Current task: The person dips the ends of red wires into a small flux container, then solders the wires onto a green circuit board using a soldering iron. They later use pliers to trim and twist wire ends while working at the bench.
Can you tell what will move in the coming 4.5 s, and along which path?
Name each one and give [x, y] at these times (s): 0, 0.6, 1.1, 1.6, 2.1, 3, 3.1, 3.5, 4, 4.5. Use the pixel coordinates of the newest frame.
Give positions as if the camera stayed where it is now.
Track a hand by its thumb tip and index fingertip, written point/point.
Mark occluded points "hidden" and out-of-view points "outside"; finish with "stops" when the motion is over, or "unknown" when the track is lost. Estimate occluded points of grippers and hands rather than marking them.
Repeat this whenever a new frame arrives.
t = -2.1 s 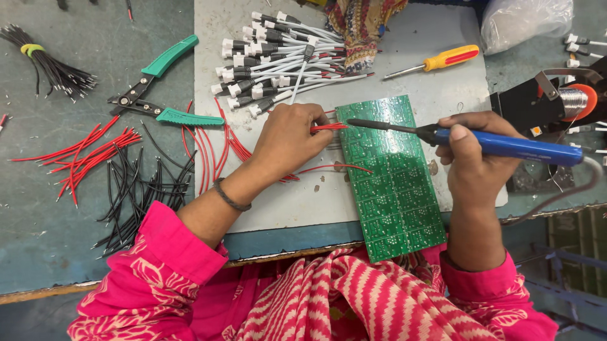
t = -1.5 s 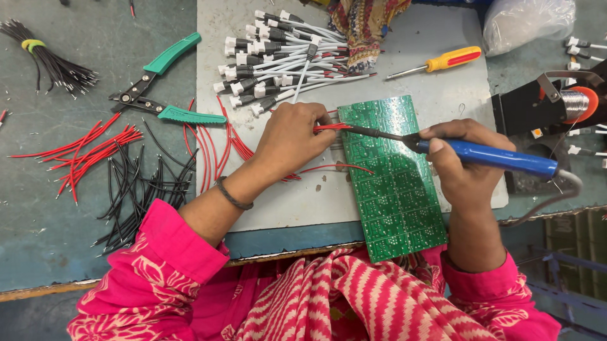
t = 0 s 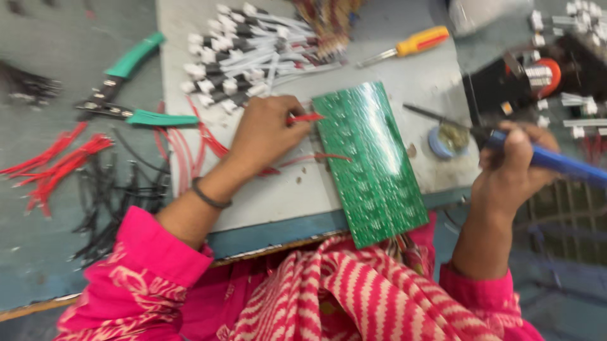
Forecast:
blue soldering iron: [507, 144] [517, 130] [523, 120] [527, 115] [532, 110] [444, 142] [442, 141] [438, 145] [440, 147] [441, 149]
small bunch of red wires: [303, 118] [293, 112] [279, 103] [294, 111] [311, 119] [300, 126] [300, 127] [302, 134] [304, 123] [302, 130]
left hand: [308, 120]/[301, 113] [303, 117]/[298, 116] [293, 105]/[287, 114] [267, 89]/[270, 104] [317, 124]/[312, 125] [303, 132]/[297, 135] [303, 133]/[297, 136] [307, 139]/[302, 142] [301, 128]/[296, 136] [304, 133]/[297, 141]
right hand: [519, 133]/[521, 130] [562, 101]/[529, 115] [547, 113]/[524, 115] [555, 96]/[527, 109] [565, 103]/[540, 115] [454, 134]/[442, 132] [451, 133]/[440, 131] [443, 136]/[433, 135] stops

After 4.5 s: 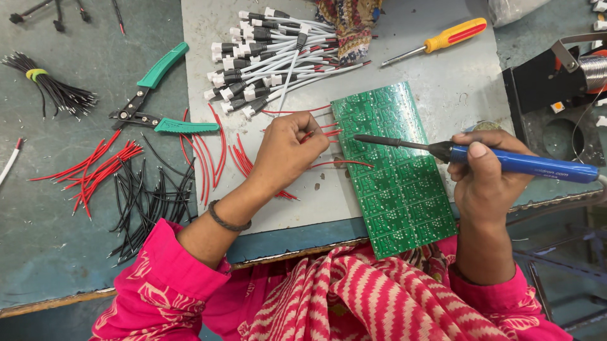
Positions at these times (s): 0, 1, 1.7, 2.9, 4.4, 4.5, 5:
blue soldering iron: [472, 155] [459, 156] [468, 156] [457, 157] [374, 147] [377, 146] [364, 149]
left hand: [323, 139]/[316, 146] [329, 148]/[321, 149] [331, 146]/[321, 147] [332, 147]/[322, 146] [334, 146]/[320, 145] [331, 144]/[322, 146] [328, 144]/[320, 149]
right hand: [476, 144]/[465, 144] [458, 148]/[448, 149] [463, 145]/[454, 145] [451, 146]/[444, 145] [378, 178]/[362, 159] [378, 177]/[363, 157] [375, 181]/[353, 168]

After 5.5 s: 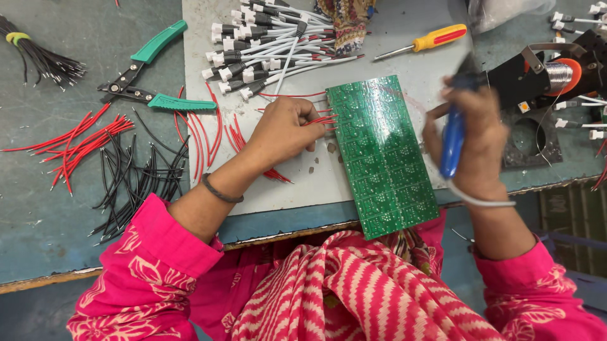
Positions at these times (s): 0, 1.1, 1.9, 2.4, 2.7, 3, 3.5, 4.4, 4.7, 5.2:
blue soldering iron: [459, 104] [471, 125] [448, 141] [461, 143] [450, 144] [446, 145] [451, 144] [543, 121] [543, 116] [537, 115]
single red wire: [415, 104] [399, 78] stops
right hand: [426, 115]/[448, 92] [508, 115]/[486, 119] [453, 137]/[450, 136] [469, 139]/[468, 133] [455, 141]/[454, 133] [449, 141]/[448, 136] [456, 140]/[454, 134] [557, 110]/[549, 112] [560, 104]/[548, 106] [552, 103]/[541, 105]

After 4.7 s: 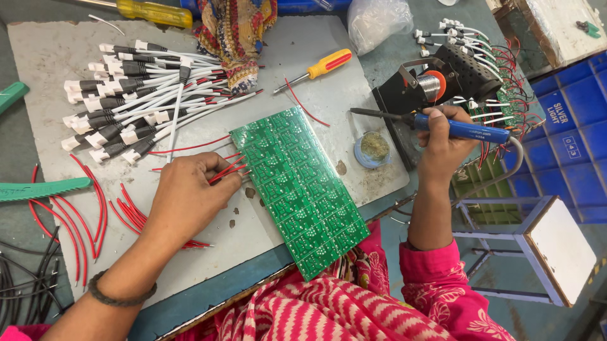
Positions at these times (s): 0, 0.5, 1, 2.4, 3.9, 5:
blue soldering iron: [429, 123] [424, 123] [433, 129] [375, 173] [378, 187] [373, 192]
small bunch of red wires: [225, 171] [225, 173] [223, 159] [242, 190] stops
left hand: [237, 177]/[229, 182] [237, 178]/[230, 181] [228, 164]/[230, 174] [250, 195]/[240, 190] stops
right hand: [438, 111]/[430, 114] [432, 111]/[425, 114] [463, 118]/[446, 122] [390, 164]/[383, 165] [384, 180]/[389, 179] [375, 187]/[391, 176]

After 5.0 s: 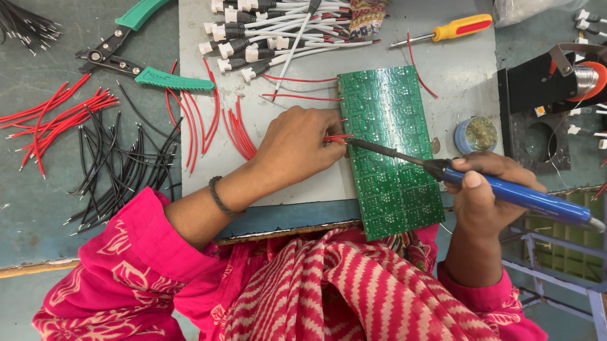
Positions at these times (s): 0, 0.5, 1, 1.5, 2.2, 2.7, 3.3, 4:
blue soldering iron: [467, 179] [473, 179] [478, 181] [505, 188] [500, 208] [481, 203] [465, 194] [477, 204]
small bunch of red wires: [336, 138] [335, 137] [336, 138] [332, 131] [337, 163] stops
left hand: [337, 144]/[333, 138] [338, 143]/[334, 135] [338, 144]/[332, 136] [342, 139]/[336, 136] [340, 165]/[338, 159] [342, 167]/[337, 166] stops
right hand: [472, 174]/[495, 168] [480, 173]/[500, 167] [484, 175]/[502, 169] [529, 190]/[521, 190] [530, 214]/[521, 208] [504, 205]/[512, 200] [467, 187]/[490, 182] [470, 196]/[477, 189]

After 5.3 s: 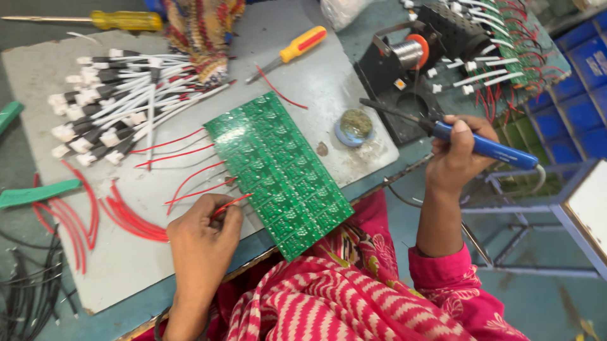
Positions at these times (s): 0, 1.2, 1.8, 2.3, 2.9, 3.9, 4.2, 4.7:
blue soldering iron: [448, 133] [460, 156] [467, 152] [405, 172] [369, 192] [364, 202] [360, 215] [371, 197]
small bunch of red wires: [228, 206] [211, 211] [132, 246] [234, 244] [237, 234] stops
left hand: [232, 206]/[229, 205] [214, 202]/[219, 203] [118, 213]/[137, 206] [242, 228]/[238, 229] [244, 224]/[240, 221] stops
right hand: [463, 124]/[456, 123] [466, 148]/[466, 144] [495, 153]/[482, 154] [426, 168]/[422, 165] [370, 189]/[372, 178] [358, 199]/[366, 189] [349, 214]/[356, 199] [367, 196]/[372, 181]

